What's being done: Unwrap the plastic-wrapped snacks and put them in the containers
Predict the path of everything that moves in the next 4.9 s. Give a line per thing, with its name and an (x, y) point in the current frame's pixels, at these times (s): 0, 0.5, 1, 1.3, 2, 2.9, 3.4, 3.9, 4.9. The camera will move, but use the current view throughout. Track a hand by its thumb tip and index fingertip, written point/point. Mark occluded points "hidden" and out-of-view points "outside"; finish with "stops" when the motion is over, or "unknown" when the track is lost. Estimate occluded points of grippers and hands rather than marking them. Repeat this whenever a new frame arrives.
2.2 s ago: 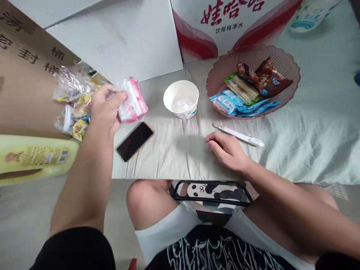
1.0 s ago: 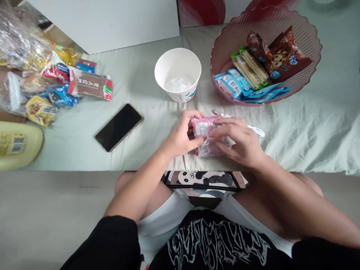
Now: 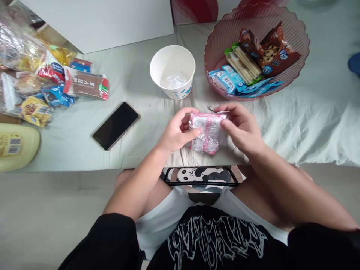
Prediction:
pink snack packs: (206, 133) (187, 127) (191, 140) (189, 141) (192, 140) (191, 133) (196, 127) (198, 134) (196, 132)
clear plastic wrap: (206, 133) (189, 126) (193, 140) (192, 141) (193, 140) (191, 133) (201, 129) (203, 134) (194, 130)
white utility knife: (217, 111) (234, 122) (246, 134) (225, 130) (214, 135) (274, 108) (238, 116) (244, 117) (244, 117)
left hand: (204, 130)/(196, 114) (186, 118)/(177, 107) (195, 132)/(188, 119) (195, 135)/(189, 120) (195, 136)/(191, 120) (189, 128)/(182, 110) (189, 128)/(183, 119) (159, 121)/(161, 115) (170, 132)/(167, 136)
right hand: (220, 118)/(219, 113) (234, 127)/(230, 123) (250, 139)/(253, 118) (232, 139)/(240, 136) (218, 130)/(215, 123) (278, 96)/(271, 82) (226, 123)/(219, 112) (254, 120)/(245, 123) (227, 132)/(220, 134)

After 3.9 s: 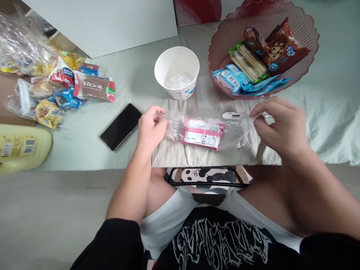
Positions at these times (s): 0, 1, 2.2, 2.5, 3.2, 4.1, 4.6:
pink snack packs: (202, 133) (201, 131) (199, 127) (217, 122) (240, 71) stops
clear plastic wrap: (208, 133) (199, 129) (194, 140) (192, 140) (202, 138) (195, 142) (213, 141)
left hand: (164, 121)/(165, 115) (175, 131)/(172, 135) (179, 128)/(173, 133) (168, 119)/(163, 127) (174, 121)/(166, 129) (166, 120)/(156, 111) (184, 180)/(195, 159)
right hand: (261, 118)/(251, 121) (232, 131)/(225, 132) (204, 141)/(201, 118) (218, 142)/(216, 113) (238, 79)/(253, 58) (228, 173)/(222, 177) (246, 143)/(251, 150)

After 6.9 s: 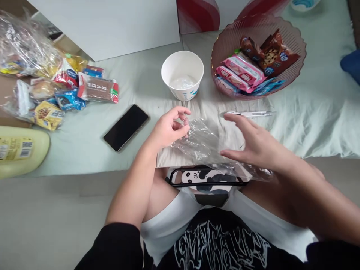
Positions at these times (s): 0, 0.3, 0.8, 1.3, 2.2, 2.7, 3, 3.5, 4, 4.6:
clear plastic wrap: (207, 145) (199, 140) (212, 131) (213, 143) (205, 136) (208, 126) (210, 126) (211, 129) (214, 139) (212, 140)
left hand: (188, 129)/(190, 116) (172, 114)/(173, 95) (203, 123)/(203, 122) (192, 119)/(190, 121) (196, 121)/(193, 109) (202, 122)/(197, 121) (200, 126)/(197, 122) (192, 123)/(192, 122) (197, 134)/(198, 113) (211, 141)/(215, 128)
right hand: (222, 149)/(221, 121) (210, 138)/(211, 140) (220, 117)/(219, 118) (225, 124)/(224, 111) (217, 122)/(220, 103) (224, 115)/(219, 112) (214, 124)/(219, 125) (232, 113)/(224, 127) (223, 128)/(214, 129) (209, 143)/(213, 147)

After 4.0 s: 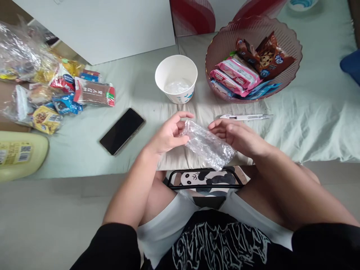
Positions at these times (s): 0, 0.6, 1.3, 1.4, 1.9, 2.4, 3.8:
clear plastic wrap: (208, 143) (206, 145) (204, 130) (195, 127) (179, 73) (176, 83) (176, 83)
brown snack packets with red ends: (94, 92) (94, 92) (94, 92) (94, 92) (94, 92) hidden (155, 116)
clear plastic wrap: (94, 92) (94, 92) (94, 92) (94, 92) (94, 92) hidden (155, 118)
left hand: (191, 138)/(193, 117) (205, 146)/(209, 132) (202, 135)/(196, 132) (193, 131)/(184, 129) (169, 83)/(167, 76) (172, 62)/(176, 68) (132, 111)/(159, 105)
right hand: (216, 133)/(208, 133) (202, 148)/(207, 151) (210, 129)/(215, 130) (211, 127)/(213, 128) (209, 126)/(209, 130) (210, 125)/(210, 130) (204, 137)/(205, 132)

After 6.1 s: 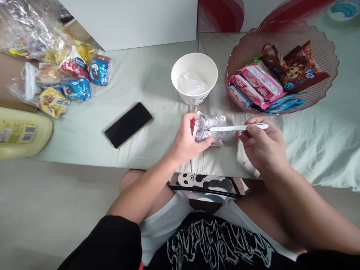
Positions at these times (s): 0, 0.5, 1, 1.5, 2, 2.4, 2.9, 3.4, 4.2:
white utility knife: (236, 128) (251, 125) (259, 129) (244, 123) stops
brown snack packets with red ends: (210, 130) (202, 125) (210, 136) (210, 136) (207, 135) (208, 134) (215, 134) (215, 134) (210, 138)
clear plastic wrap: (210, 130) (203, 125) (211, 136) (205, 134) (199, 133) (207, 134) (211, 134) (211, 142) (208, 151)
left hand: (210, 139)/(197, 120) (201, 135)/(185, 115) (209, 144)/(197, 127) (196, 137)/(186, 110) (177, 127)/(172, 107) (175, 125)/(179, 112) (185, 136)/(184, 125) (180, 149)/(180, 151) (186, 126)/(184, 131)
right hand: (244, 123)/(248, 124) (259, 122)/(261, 125) (262, 134)/(272, 134) (249, 139)/(247, 132) (247, 140)/(236, 129) (241, 139)/(234, 140) (237, 151)/(242, 129) (238, 171)/(238, 174) (210, 152)/(205, 136)

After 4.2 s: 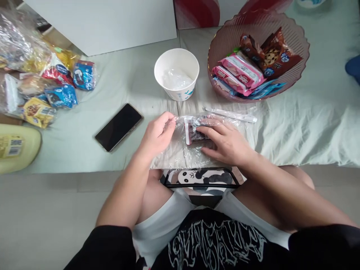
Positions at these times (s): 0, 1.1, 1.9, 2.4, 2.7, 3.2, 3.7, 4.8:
brown snack packets with red ends: (200, 131) (298, 91) (250, 26) (241, 28) (244, 25) (259, 15) (252, 22) (239, 33)
clear plastic wrap: (200, 144) (201, 140) (201, 115) (203, 112) (204, 112) (203, 111) stops
brown cookie packet: (280, 55) (280, 55) (280, 55) (280, 55) (280, 55) (280, 55) (280, 55) (269, 43)
left hand: (175, 122)/(174, 127) (177, 118)/(178, 124) (181, 122)/(182, 127) (182, 122)/(182, 127) (181, 122)/(183, 127) (181, 121)/(183, 128) (181, 121)/(182, 127) (181, 123)/(182, 130)
right hand: (202, 146)/(195, 130) (309, 97)/(295, 73) (262, 17)/(242, 6) (250, 38)/(233, 8) (260, 30)/(260, 23) (280, 19)/(281, 3) (264, 25)/(259, 13) (275, 43)/(268, 27)

